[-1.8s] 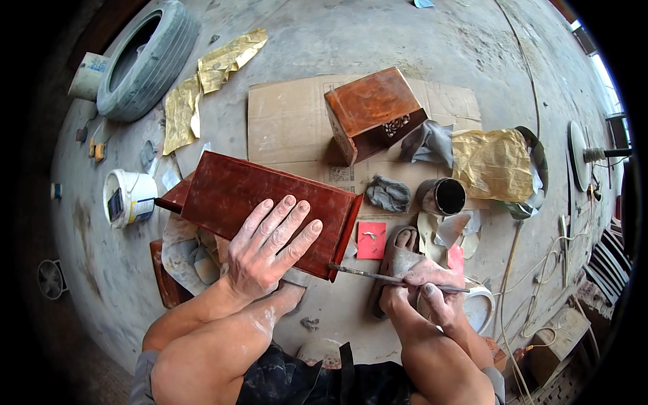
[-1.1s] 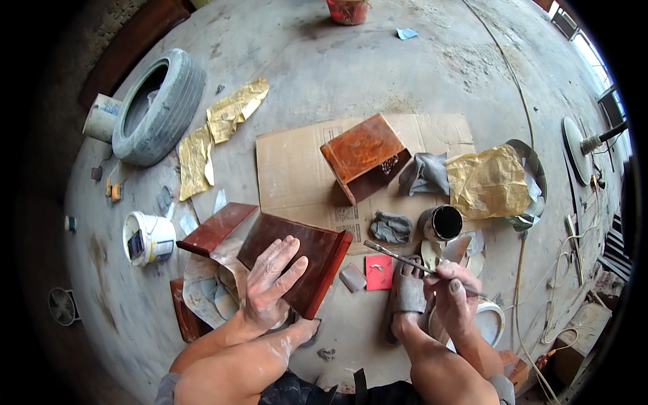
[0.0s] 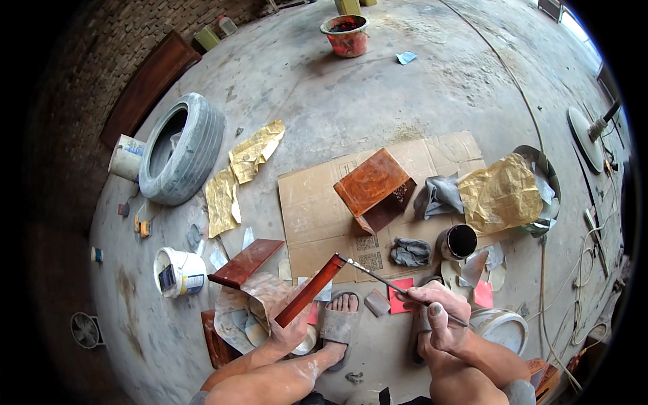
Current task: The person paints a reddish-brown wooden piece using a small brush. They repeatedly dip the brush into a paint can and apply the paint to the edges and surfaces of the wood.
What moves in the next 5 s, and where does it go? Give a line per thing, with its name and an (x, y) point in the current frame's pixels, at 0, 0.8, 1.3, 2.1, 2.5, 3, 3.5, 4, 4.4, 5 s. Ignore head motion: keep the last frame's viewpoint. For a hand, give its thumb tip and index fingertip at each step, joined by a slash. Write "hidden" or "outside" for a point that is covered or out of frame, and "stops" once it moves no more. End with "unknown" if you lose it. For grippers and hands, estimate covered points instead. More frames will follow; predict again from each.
reddish-brown wooden panel with end lip: (309, 292) (309, 289) (314, 286) (323, 281) (317, 283) (317, 280) (319, 280) (321, 278) (322, 279) (333, 276)
small thin paintbrush: (403, 292) (394, 292) (376, 317) (362, 333) (389, 292) (391, 294) (365, 326) (377, 313) (399, 281) (391, 309)
left hand: (311, 304)/(309, 285) (310, 301)/(308, 281) (313, 299)/(313, 275) (314, 299)/(315, 274) (312, 298)/(313, 276) (310, 298)/(310, 279) (314, 298)/(313, 277) (315, 296)/(315, 278) (313, 298)/(314, 278) (315, 298)/(319, 271)
right hand: (430, 304)/(412, 290) (420, 308)/(403, 293) (407, 327)/(390, 316) (392, 342)/(374, 332) (415, 310)/(399, 295) (417, 312)/(400, 295) (395, 338)/(376, 327) (405, 327)/(388, 314) (427, 304)/(412, 285) (417, 322)/(400, 310)

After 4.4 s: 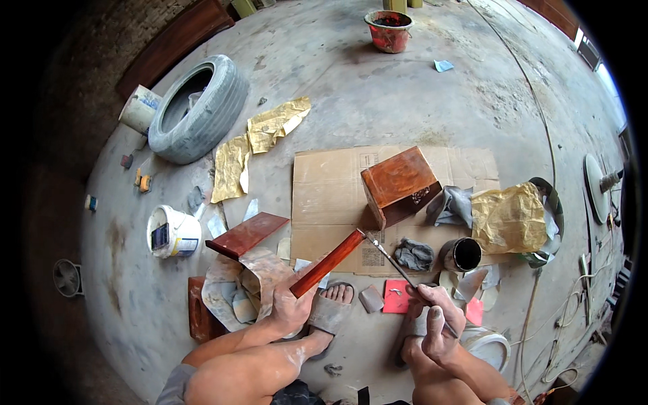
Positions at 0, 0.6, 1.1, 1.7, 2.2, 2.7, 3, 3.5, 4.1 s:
reddish-brown wooden panel with end lip: (326, 264) (337, 263) (337, 264) (332, 263) (329, 268) (297, 293) (295, 307) (298, 324) (298, 326)
small thin paintbrush: (408, 280) (396, 307) (381, 322) (398, 292) (484, 269) (479, 263) (503, 267) (442, 308) (424, 313)
left hand: (312, 283)/(318, 262) (314, 283)/(326, 256) (308, 285)/(326, 254) (313, 282)/(323, 257) (315, 271)/(317, 248) (330, 278)/(325, 256) (334, 289)/(326, 276) (341, 319)/(335, 304) (340, 322)/(335, 305)
right hand: (433, 307)/(421, 286) (420, 324)/(404, 309) (406, 336)/(390, 321) (427, 318)/(414, 299) (491, 268)/(485, 268) (478, 259)/(476, 261) (513, 265)/(506, 266) (474, 294)/(459, 300) (454, 303)/(441, 308)

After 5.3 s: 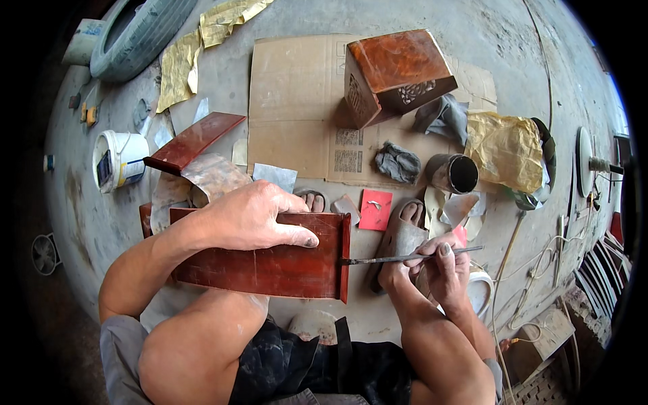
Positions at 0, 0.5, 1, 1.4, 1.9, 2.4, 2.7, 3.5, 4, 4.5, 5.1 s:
reddish-brown wooden panel with end lip: (263, 253) (260, 249) (259, 250) (260, 255) (264, 259) (262, 250) (249, 236) (238, 259) (237, 270) stops
small thin paintbrush: (413, 257) (411, 270) (411, 262) (415, 233) (413, 226) (407, 263) (429, 268) (412, 231) (398, 230) (392, 234) (391, 233)
left hand: (314, 244)/(305, 221) (307, 236)/(294, 214) (308, 236)/(296, 218) (308, 245)/(302, 223) (309, 250)/(305, 227) (301, 235)/(294, 216) (287, 205)/(273, 200) (268, 208)/(271, 226) (266, 224)/(269, 239) stops
right hand: (445, 244)/(427, 249) (442, 254)/(424, 262) (442, 248)/(424, 255) (449, 223)/(431, 229) (453, 218)/(436, 222) (441, 246)/(423, 254) (467, 255)/(447, 259) (435, 236)/(421, 232) (419, 231)/(405, 229) (411, 233)/(395, 232) (411, 232)/(396, 231)

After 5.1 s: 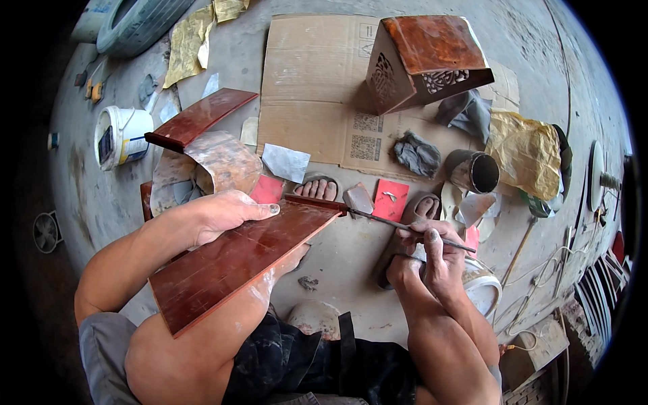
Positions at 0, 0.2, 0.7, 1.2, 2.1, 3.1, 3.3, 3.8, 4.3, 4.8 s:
reddish-brown wooden panel with end lip: (241, 257) (241, 256) (241, 255) (241, 255) (241, 255) (251, 295) (254, 299) stops
small thin paintbrush: (409, 229) (410, 229) (408, 234) (408, 231) (410, 230) (396, 236) (389, 237) (382, 236) (382, 239) (381, 242)
right hand: (430, 230)/(414, 228) (431, 231)/(416, 229) (429, 236)/(414, 234) (429, 233)/(414, 231) (431, 231)/(415, 228) (409, 234)/(397, 235) (401, 235)/(389, 236) (392, 232)/(380, 233) (392, 235)/(380, 238) (390, 240)/(380, 243)

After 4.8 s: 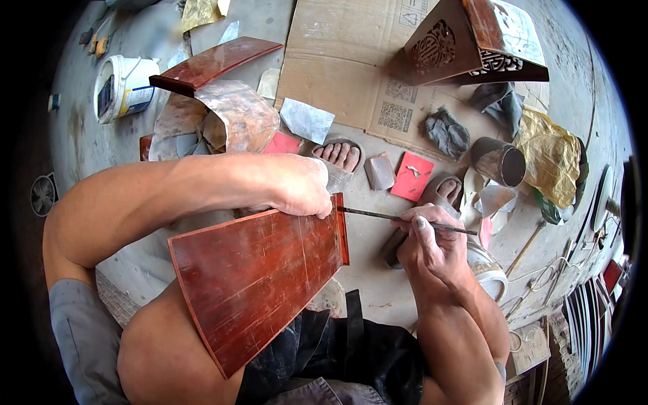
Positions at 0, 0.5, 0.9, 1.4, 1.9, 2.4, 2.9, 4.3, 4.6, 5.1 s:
reddish-brown wooden panel with end lip: (263, 273) (263, 272) (262, 271) (262, 269) (261, 267) (262, 270) (266, 272) (355, 184) (368, 183) (370, 185)
small thin paintbrush: (407, 220) (409, 228) (409, 234) (408, 243) (409, 248) (407, 239) (414, 218) (484, 232) (453, 234) (449, 232)
left hand: (318, 211)/(297, 206) (314, 209)/(295, 204) (313, 208)/(293, 203) (312, 205)/(295, 201) (309, 201)/(290, 198) (313, 207)/(294, 201) (320, 209)/(300, 207) (337, 190)/(334, 178) (337, 205)/(327, 198) (339, 207)/(326, 205)
right hand: (418, 219)/(404, 220) (418, 227)/(406, 228) (417, 232)/(406, 235) (414, 240)/(406, 244) (411, 246)/(407, 249) (409, 236)/(403, 238) (418, 216)/(410, 218) (499, 244)/(493, 234) (462, 241)/(458, 234) (455, 238)/(452, 230)

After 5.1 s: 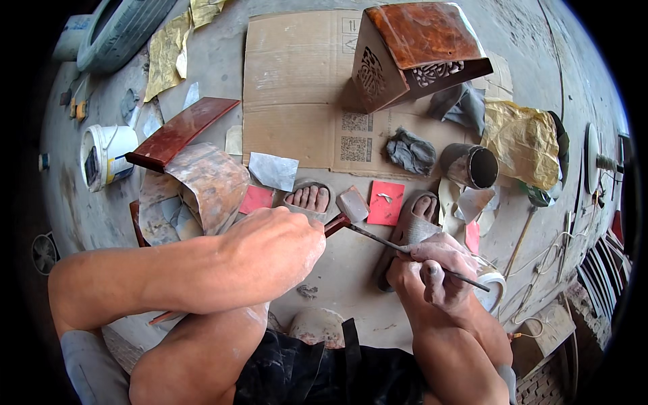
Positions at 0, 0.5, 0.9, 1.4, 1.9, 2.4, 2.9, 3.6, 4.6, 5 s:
reddish-brown wooden panel with end lip: (328, 229) (325, 228) (326, 230) (257, 246) (260, 239) (260, 238) (262, 228) (320, 225) (316, 231) (317, 232)
small thin paintbrush: (417, 255) (419, 250) (426, 243) (420, 243) (422, 241) (432, 242) (438, 241) (466, 242) (455, 252) (455, 253)
left hand: (302, 255)/(291, 254) (299, 254)/(288, 251) (304, 254)/(295, 248) (286, 260)/(298, 228) (289, 257)/(301, 223) (287, 251)/(299, 218) (286, 246)/(297, 212) (289, 238)/(320, 216) (290, 242)/(321, 220) (292, 239)/(317, 225)
right hand: (425, 260)/(420, 253) (426, 257)/(422, 251) (442, 246)/(432, 241) (437, 244)/(425, 242) (441, 242)/(428, 239) (450, 245)/(439, 240) (461, 243)/(449, 239) (502, 239)/(481, 236) (480, 247)/(458, 247) (481, 248)/(461, 247)

